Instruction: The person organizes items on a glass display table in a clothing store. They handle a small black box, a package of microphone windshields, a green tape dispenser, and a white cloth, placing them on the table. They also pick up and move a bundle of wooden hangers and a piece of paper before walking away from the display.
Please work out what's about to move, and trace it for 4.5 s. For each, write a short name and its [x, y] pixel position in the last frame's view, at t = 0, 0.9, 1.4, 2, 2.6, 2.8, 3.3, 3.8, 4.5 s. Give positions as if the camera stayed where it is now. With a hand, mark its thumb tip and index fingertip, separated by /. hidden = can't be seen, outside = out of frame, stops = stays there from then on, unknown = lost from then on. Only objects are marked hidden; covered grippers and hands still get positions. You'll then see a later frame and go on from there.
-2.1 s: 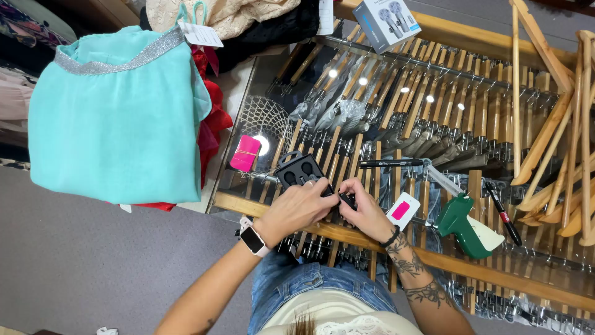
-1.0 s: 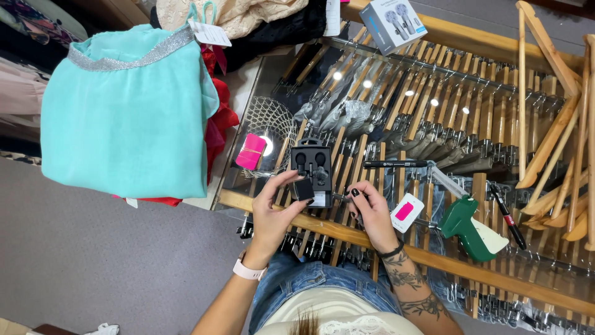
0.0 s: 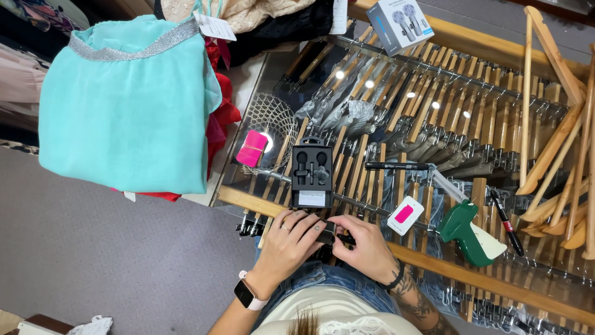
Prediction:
small black cardboard box: [324, 233] [326, 232] [323, 235] [314, 233] [310, 222] [313, 233] [314, 231] [314, 219] [314, 222]
black clip-on microphone: [346, 239] [353, 230] hidden hidden hidden hidden hidden [357, 225] hidden
gray furry microphone windshield: hidden hidden hidden hidden hidden hidden hidden [362, 243] [342, 244]
left hand: [322, 236]/[323, 223] [327, 240]/[327, 221] [321, 243]/[321, 225] [316, 248]/[322, 218] [318, 233]/[316, 206] [321, 237]/[313, 221] [321, 236]/[314, 218] [315, 232]/[318, 209] [316, 236]/[321, 220]
right hand: [335, 239]/[327, 223] [343, 232]/[326, 227] [335, 238]/[322, 232] [336, 241]/[336, 257] [348, 217]/[344, 237] [332, 229]/[322, 208] [328, 237]/[324, 208] [360, 209]/[342, 192] [333, 214]/[327, 209]

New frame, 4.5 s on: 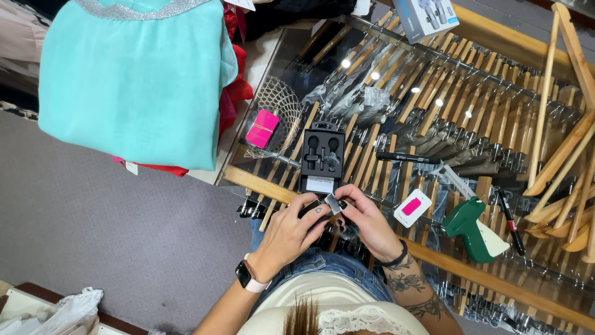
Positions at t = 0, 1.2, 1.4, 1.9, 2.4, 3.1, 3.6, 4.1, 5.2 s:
small black cardboard box: [322, 208] [322, 216] [322, 217] [326, 215] [328, 218] [325, 234] [327, 241] [328, 202] [327, 186]
black clip-on microphone: hidden hidden hidden [351, 209] [352, 209] hidden hidden hidden [359, 193]
gray furry microphone windshield: [349, 232] hidden hidden [353, 228] hidden hidden hidden [360, 235] hidden
left hand: [323, 222]/[330, 207] [325, 222]/[328, 198] [324, 223]/[328, 200] [331, 222]/[335, 200] [333, 225]/[336, 201] [332, 246]/[338, 209] [332, 255]/[344, 217] [335, 217]/[336, 186] [311, 200]/[321, 192]
right hand: [342, 201]/[335, 196] [333, 211]/[329, 196] [333, 212]/[329, 199] [341, 214]/[337, 197] [340, 218]/[340, 199] [340, 227]/[339, 221] [334, 236]/[329, 228] [356, 204]/[353, 193] [348, 186]/[348, 172]

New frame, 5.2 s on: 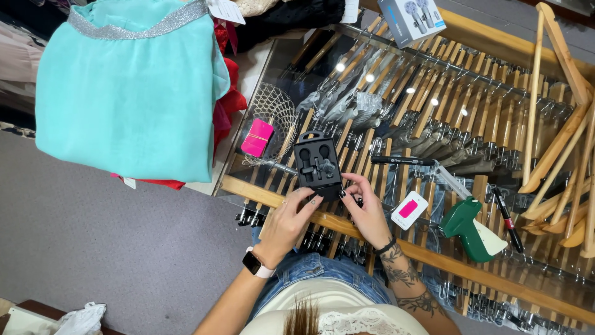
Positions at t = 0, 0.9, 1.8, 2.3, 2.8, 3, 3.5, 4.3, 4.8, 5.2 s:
black plastic microphone tray: [318, 167] [322, 162] [332, 167] [330, 169] [326, 173] [322, 169] [324, 173] [325, 172] [322, 168] [319, 170]
small black cardboard box: [324, 193] [322, 188] [323, 187] [320, 193] [318, 197] [315, 197] [315, 200] [312, 198] [318, 194] [318, 194]
left hand: [309, 207]/[318, 198] [309, 199]/[309, 187] [315, 199]/[302, 171] [319, 203]/[305, 171] [318, 208]/[317, 180] [310, 180]/[314, 168] [311, 193]/[331, 157] [312, 183]/[329, 160] [312, 192]/[326, 158] [329, 213]/[329, 185]
right hand: [346, 191]/[345, 178] [342, 193]/[335, 177] [335, 190]/[337, 178] [330, 188]/[325, 182] [323, 210]/[321, 187] [327, 205]/[322, 188] [325, 209]/[322, 198] [327, 206]/[319, 190] [330, 206]/[322, 193] [359, 193]/[359, 167]

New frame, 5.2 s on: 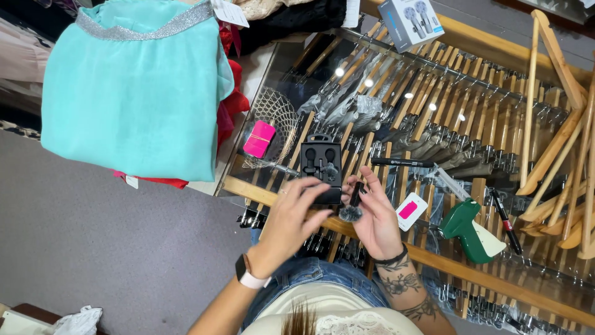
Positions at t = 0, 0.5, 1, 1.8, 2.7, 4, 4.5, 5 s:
black clip-on microphone: [356, 195] [352, 206] [366, 209] [359, 183] [358, 184] [352, 187] [361, 186] [349, 198]
gray furry microphone windshield: [350, 213] [328, 214] [322, 218] [301, 186] [311, 156] stops
left hand: [331, 214]/[331, 186] [341, 217]/[342, 206] [333, 219]/[336, 211] [297, 197]/[299, 184] [309, 161]/[306, 162] [295, 176]/[300, 170] [323, 182]/[324, 174] [343, 196]/[343, 189]
right hand: [360, 194]/[360, 168] [369, 215]/[359, 186] [373, 211]/[370, 196] [366, 190]/[363, 177] [364, 190]/[363, 178] [353, 196]/[363, 188] [373, 188]/[362, 183] [358, 197]/[351, 183]

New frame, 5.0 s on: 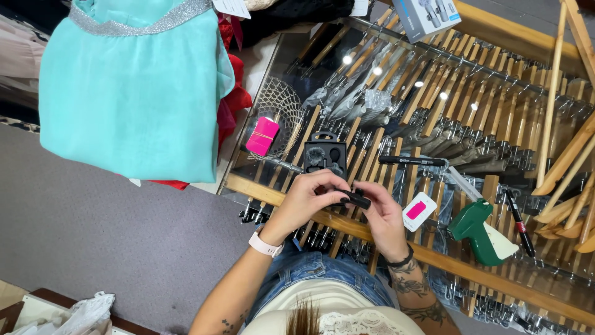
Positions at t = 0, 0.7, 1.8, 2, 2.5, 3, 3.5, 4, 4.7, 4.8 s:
black clip-on microphone: [355, 198] [356, 205] [361, 229] [367, 241] [370, 245] [374, 251] [352, 229] [349, 170] [332, 161] [332, 161]
left hand: [349, 197]/[349, 189] [349, 206]/[357, 208] [353, 233]/[361, 219] [361, 240]/[368, 225] [362, 243]/[370, 228] [365, 246]/[370, 234] [339, 224]/[341, 218] [304, 202]/[306, 200] [315, 200]/[316, 182] [315, 201]/[316, 183]
right hand: [364, 198]/[357, 183] [352, 222]/[359, 203] [372, 229]/[368, 215] [379, 240]/[376, 225] [381, 241]/[379, 229] [379, 246]/[380, 232] [347, 238]/[356, 216] [348, 175]/[351, 163] [339, 181]/[331, 164] [337, 179]/[330, 162]

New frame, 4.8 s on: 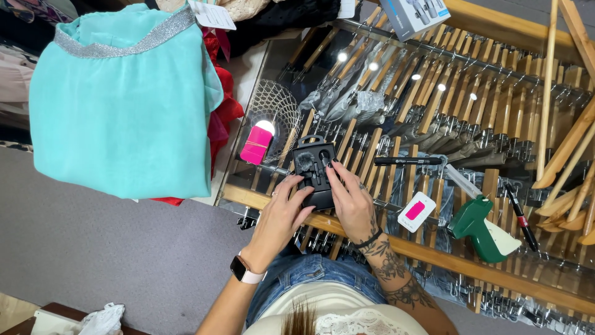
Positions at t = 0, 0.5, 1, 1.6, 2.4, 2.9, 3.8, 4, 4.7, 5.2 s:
black plastic microphone tray: [315, 174] [316, 175] [314, 174] [319, 176] [317, 173] [310, 174] [313, 180] [313, 180] [323, 173] [330, 185]
white and gray microphone package sleeve: [416, 14] [416, 14] [416, 14] [416, 14] outside [403, 8] [368, 248] [373, 262] [408, 213] [378, 240]
left hand: [313, 207]/[313, 189] [313, 207]/[313, 189] [313, 205]/[311, 188] [314, 203]/[314, 189] [340, 219]/[342, 205] [313, 224]/[304, 224] [363, 284]/[360, 203] [366, 287]/[365, 217] [335, 191]/[323, 148] [331, 143]/[296, 118]
right hand: [334, 184]/[326, 167] [336, 172]/[326, 164] [328, 172]/[319, 165] [347, 172]/[335, 161] [394, 26]/outside [389, 42]/[423, 1] [343, 266]/[385, 208] [360, 270]/[401, 213] [426, 196]/[412, 188] [385, 222]/[385, 195]

